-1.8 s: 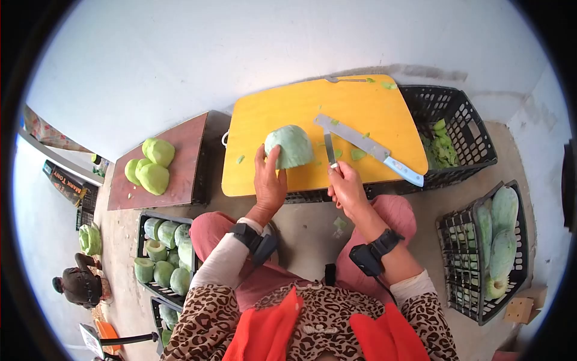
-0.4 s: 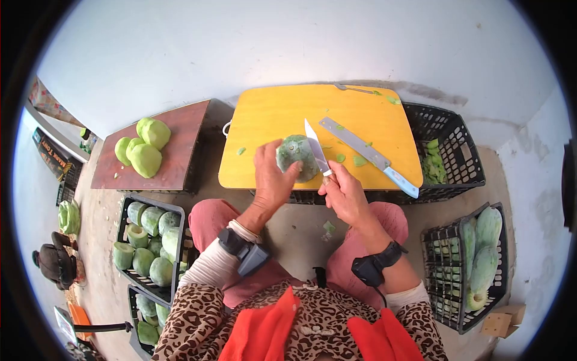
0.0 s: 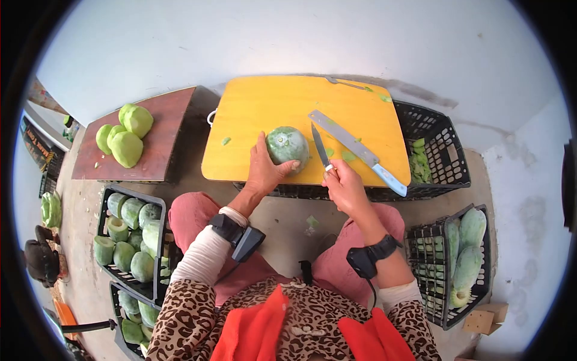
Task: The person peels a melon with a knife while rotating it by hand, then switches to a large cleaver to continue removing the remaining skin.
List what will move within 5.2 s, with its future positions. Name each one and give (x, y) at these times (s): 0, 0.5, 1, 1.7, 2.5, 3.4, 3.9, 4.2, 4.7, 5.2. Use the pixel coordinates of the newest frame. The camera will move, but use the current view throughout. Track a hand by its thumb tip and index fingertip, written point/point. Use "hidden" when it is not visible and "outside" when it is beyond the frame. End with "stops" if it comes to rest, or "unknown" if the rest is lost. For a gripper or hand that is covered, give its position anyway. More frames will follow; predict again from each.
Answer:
green melon half: (288, 148) (291, 147) (291, 148) (300, 160) (307, 159) (306, 159) (309, 158) (308, 154) stops
small knife with orange handle: (325, 161) (379, 151) (392, 142) stops
large cleaver with light blue handle: (354, 147) (354, 147) (353, 145) (313, 147) (301, 151) (313, 154) (305, 163) (301, 156) (303, 154) (305, 152)
left hand: (295, 166)/(260, 133) (297, 166)/(268, 128) (297, 166)/(269, 129) (295, 163)/(280, 142) (301, 164)/(303, 148) (301, 163)/(303, 148) (304, 165)/(304, 148) (305, 160)/(304, 145) (300, 159)/(302, 144) (302, 156)/(303, 142)
right hand: (326, 175)/(329, 166) (378, 165)/(383, 153) (377, 177)/(380, 162) (336, 206)/(340, 180) (327, 206)/(330, 184) (333, 211)/(339, 189) (332, 224)/(335, 198) (324, 216)/(329, 190) (324, 210)/(329, 184) (323, 207)/(329, 185)

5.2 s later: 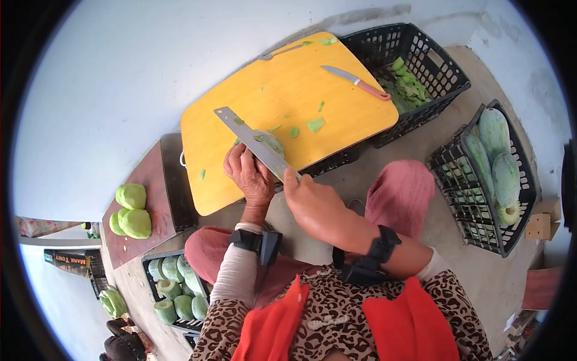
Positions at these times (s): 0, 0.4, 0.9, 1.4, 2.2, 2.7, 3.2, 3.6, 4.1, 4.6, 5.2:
large cleaver with light blue handle: (262, 151) (277, 137) (265, 150) (261, 144) (266, 144) (267, 143) (273, 134) (279, 148) (274, 145) (283, 157) (280, 156)
left hand: (260, 157)/(252, 144) (259, 156)/(252, 144) (263, 149)/(243, 134) stops
right hand: (301, 199)/(296, 173) (309, 176)/(307, 163) (308, 201)/(304, 176) (300, 193)/(298, 174) (304, 198)/(300, 176) (300, 194)/(299, 174) (298, 188)/(301, 173) (306, 202)/(305, 184) (305, 203)/(304, 188) (320, 218)/(320, 195) (316, 216)/(315, 193)

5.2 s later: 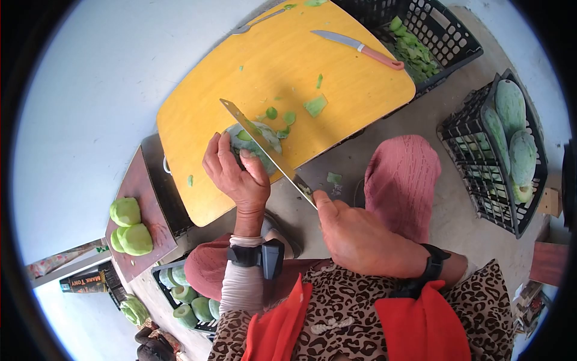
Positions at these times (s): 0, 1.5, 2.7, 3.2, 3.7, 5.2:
large cleaver with light blue handle: (275, 158) (258, 135) (260, 130) (262, 134) (263, 131) (270, 166)
right hand: (331, 230)/(326, 201) (307, 196)/(304, 178) (300, 190)/(301, 178) (303, 192)/(304, 182) (303, 192)/(303, 177) (343, 209)/(337, 183)

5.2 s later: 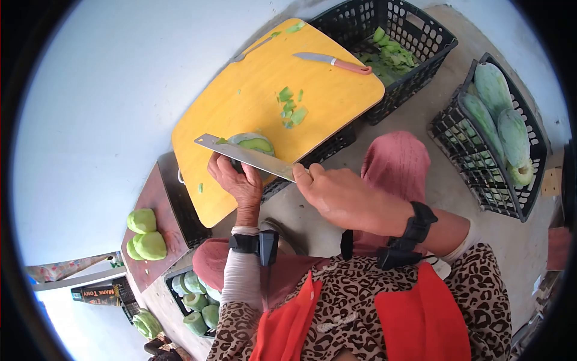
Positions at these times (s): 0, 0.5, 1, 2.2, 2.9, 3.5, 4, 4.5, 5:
large cleaver with light blue handle: (255, 160) (241, 153) (233, 147) (249, 141) (258, 133) (264, 139) (262, 146) (268, 153) (267, 153)
right hand: (318, 193)/(311, 171) (298, 184)/(291, 166) (287, 179)/(283, 162) (299, 183)/(294, 169) (299, 174)/(300, 166) (301, 174)/(303, 169) (308, 187)/(307, 178) (321, 196)/(315, 183) (321, 201)/(311, 174)

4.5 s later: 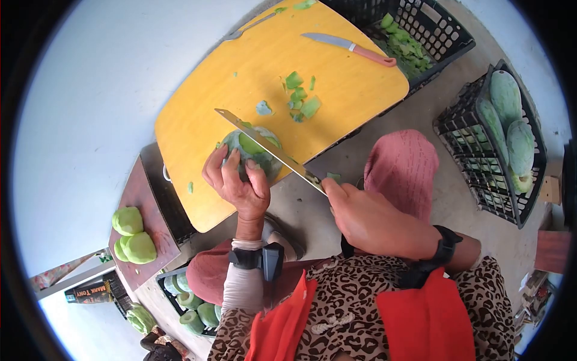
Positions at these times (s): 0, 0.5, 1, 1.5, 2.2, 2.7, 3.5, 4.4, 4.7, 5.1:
green melon half: (252, 153) (250, 152) (250, 152) (253, 151) (254, 157) (245, 154) (259, 173) (255, 164) stops
large cleaver with light blue handle: (279, 156) (275, 155) (274, 154) (256, 136) (263, 133) (300, 129) (261, 159) (238, 176) (223, 165) (232, 171)
left hand: (245, 163)/(237, 151) (246, 163)/(237, 151) (245, 163)/(237, 150) (246, 162)/(237, 150) (249, 162)/(238, 151) (244, 144)/(206, 142) (253, 177)/(224, 162) (248, 171)/(229, 163) (246, 171)/(230, 161) (250, 173)/(234, 165)
right hand: (342, 210)/(336, 195) (341, 214)/(330, 182) (338, 215)/(327, 187) (312, 189)/(307, 173) (309, 186)/(305, 174) (334, 185)/(337, 174) (316, 208)/(315, 187) (305, 210)/(296, 181) (289, 198)/(279, 168) (295, 203)/(287, 172)

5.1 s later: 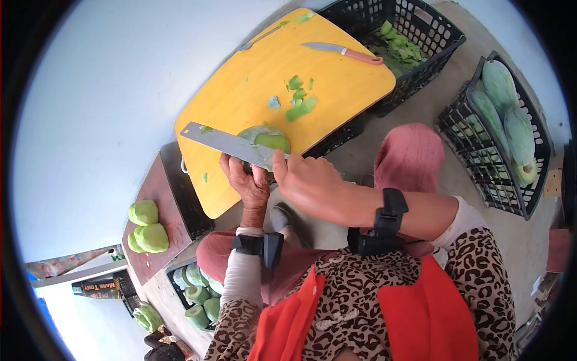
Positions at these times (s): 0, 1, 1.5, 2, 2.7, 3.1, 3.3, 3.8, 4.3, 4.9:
large cleaver with light blue handle: (239, 150) (246, 136) (259, 117) (265, 137) (253, 129) (257, 119) (275, 128) (269, 134) stops
right hand: (292, 179)/(284, 152) (299, 168)/(295, 153) (305, 157)/(302, 142) (317, 179)/(312, 157) (303, 170)/(296, 150) (299, 157)/(297, 148) (315, 160)/(317, 154) (315, 182)/(313, 169) (309, 184)/(314, 175) (307, 183)/(313, 173)

